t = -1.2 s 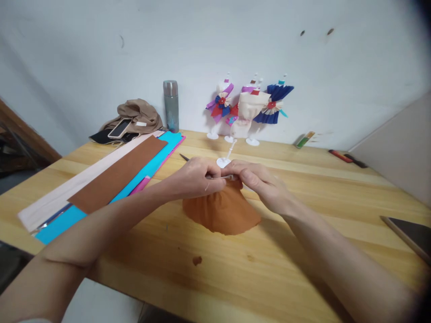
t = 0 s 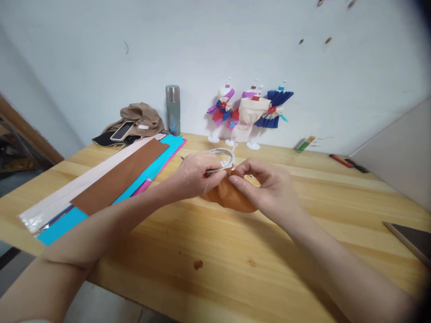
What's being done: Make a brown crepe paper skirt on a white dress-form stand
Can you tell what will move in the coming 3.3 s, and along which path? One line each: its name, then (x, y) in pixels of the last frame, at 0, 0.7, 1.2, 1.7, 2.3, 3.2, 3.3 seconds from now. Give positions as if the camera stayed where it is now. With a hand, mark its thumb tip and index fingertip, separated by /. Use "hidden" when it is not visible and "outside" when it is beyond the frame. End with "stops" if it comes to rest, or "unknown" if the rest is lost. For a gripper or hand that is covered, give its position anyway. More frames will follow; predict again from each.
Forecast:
right hand: (229, 174)/(237, 182) (229, 168)/(236, 178) (229, 168)/(239, 180) (242, 168)/(241, 168) (233, 173)/(233, 178) (230, 175)/(233, 181) (229, 175)/(234, 181)

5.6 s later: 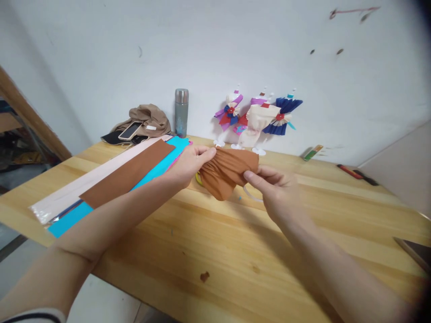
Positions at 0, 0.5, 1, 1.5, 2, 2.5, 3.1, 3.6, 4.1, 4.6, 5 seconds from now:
brown crepe paper skirt: (226, 170) (223, 172) (219, 174) (225, 207) (216, 195) (219, 197) (219, 193) (243, 199) (268, 156) (258, 144) (256, 142)
white tape roll: hidden hidden hidden (227, 177) (229, 174) (229, 174) (231, 173) (248, 170) (284, 135) (273, 129) (273, 127)
left hand: (221, 151)/(215, 162) (218, 150)/(218, 162) (215, 150)/(208, 163) (227, 190)/(219, 193) (220, 157)/(222, 154) (216, 168)/(212, 167) (213, 169)/(212, 171) (226, 172)/(220, 176) (254, 141)/(249, 145) (247, 132)/(244, 135) (246, 128)/(241, 132)
right hand: (243, 171)/(239, 179) (236, 177)/(236, 183) (223, 196)/(231, 205) (244, 180)/(233, 179) (241, 185)/(238, 189) (242, 183)/(238, 189) (245, 182)/(241, 189) (269, 176)/(262, 182) (301, 136)/(298, 147) (287, 129)/(286, 135) (283, 126)/(279, 132)

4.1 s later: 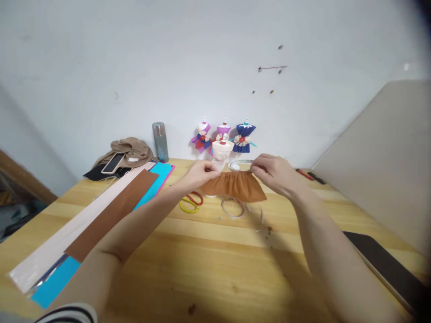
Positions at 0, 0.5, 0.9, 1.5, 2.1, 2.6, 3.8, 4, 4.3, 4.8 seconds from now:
brown crepe paper skirt: (232, 186) (226, 173) (224, 171) (221, 172) stops
white tape roll: (242, 166) (236, 158) stops
left hand: (220, 174)/(217, 178) (216, 164)/(213, 167) (214, 161)/(211, 165) (215, 160)/(211, 162) (216, 160)/(209, 160) (214, 160)/(211, 161) (213, 160)/(217, 157) (214, 160)/(218, 156) (213, 158)/(214, 156) (216, 159)/(213, 166)
right hand: (253, 167)/(253, 175) (245, 159)/(245, 164) (242, 156)/(241, 161) (237, 156)/(236, 159) (230, 156)/(226, 156) stops

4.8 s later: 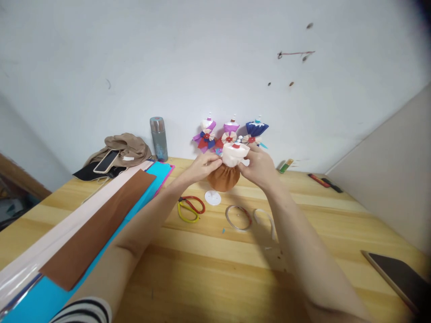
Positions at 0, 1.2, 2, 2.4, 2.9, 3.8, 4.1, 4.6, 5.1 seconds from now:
brown crepe paper skirt: (223, 179) (224, 179) (226, 182) (227, 181) (226, 191) (228, 202) (228, 203) (229, 204) (231, 207)
white tape roll: (245, 160) (244, 152) (248, 152) (252, 152) (249, 156) (250, 170) (255, 171) (249, 173) (254, 167)
white dress-form stand with cream bodice: (230, 164) (226, 162) (229, 165) (229, 163) (231, 172) (233, 185) (233, 182) (224, 181) (228, 186)
left hand: (222, 163)/(217, 171) (225, 164)/(226, 162) (228, 165)/(231, 163) (228, 165)/(230, 161) (231, 175)/(234, 172) (231, 184)/(228, 175) (232, 186)/(229, 179) (225, 185)/(224, 181) (231, 194)/(233, 186)
right hand: (236, 160)/(233, 157) (234, 160)/(236, 161) (239, 163)/(239, 163) (245, 165)/(245, 166) (242, 169)/(241, 171) (243, 182)/(245, 185) (243, 181)/(245, 185) (242, 183)/(237, 182) (249, 182)/(236, 182)

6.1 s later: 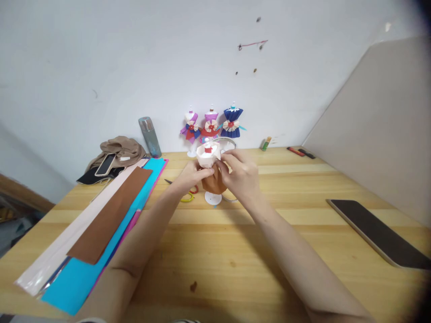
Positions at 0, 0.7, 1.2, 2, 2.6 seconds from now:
brown crepe paper skirt: (214, 182) (213, 183) (207, 183) (198, 188) hidden
white tape roll: (224, 146) (224, 150) (225, 152) (218, 155) (204, 164)
white dress-form stand with cream bodice: (208, 165) (208, 165) (206, 163) (198, 165) hidden
left hand: (214, 172)/(213, 170) (214, 170)/(214, 168) (211, 168)/(210, 165) (205, 170)/(204, 172) unknown
right hand: (219, 159)/(215, 164) (221, 160)/(216, 160) (219, 160)/(215, 160) (215, 165)/(209, 162) (217, 168)/(214, 171)

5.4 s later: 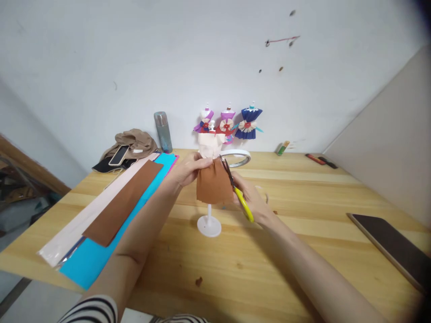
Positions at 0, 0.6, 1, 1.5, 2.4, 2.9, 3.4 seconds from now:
brown crepe paper skirt: (213, 183) (216, 188) (215, 189) (211, 186) (188, 176) (187, 191) (174, 187)
white tape roll: (235, 159) (238, 162) (238, 164) (235, 161) (207, 149) (220, 167) (214, 163)
white dress-form stand with cream bodice: (211, 157) (214, 159) (213, 160) (210, 159) (190, 154) (192, 166) (177, 163)
scissors with red and yellow handles: (236, 190) (238, 192) (239, 192) (243, 193) (221, 208) (215, 208) (215, 208)
left hand: (214, 161)/(218, 163) (216, 164)/(224, 167) (217, 165)/(224, 167) (213, 164)/(219, 167) (196, 161)/(197, 158) (192, 176)/(200, 172) (175, 172)/(188, 167)
right hand: (221, 193)/(216, 179) (222, 194)/(217, 174) (225, 194)/(222, 191) (227, 195)/(225, 193) (222, 215)/(215, 199) (231, 180)/(223, 164) (222, 177)/(214, 175)

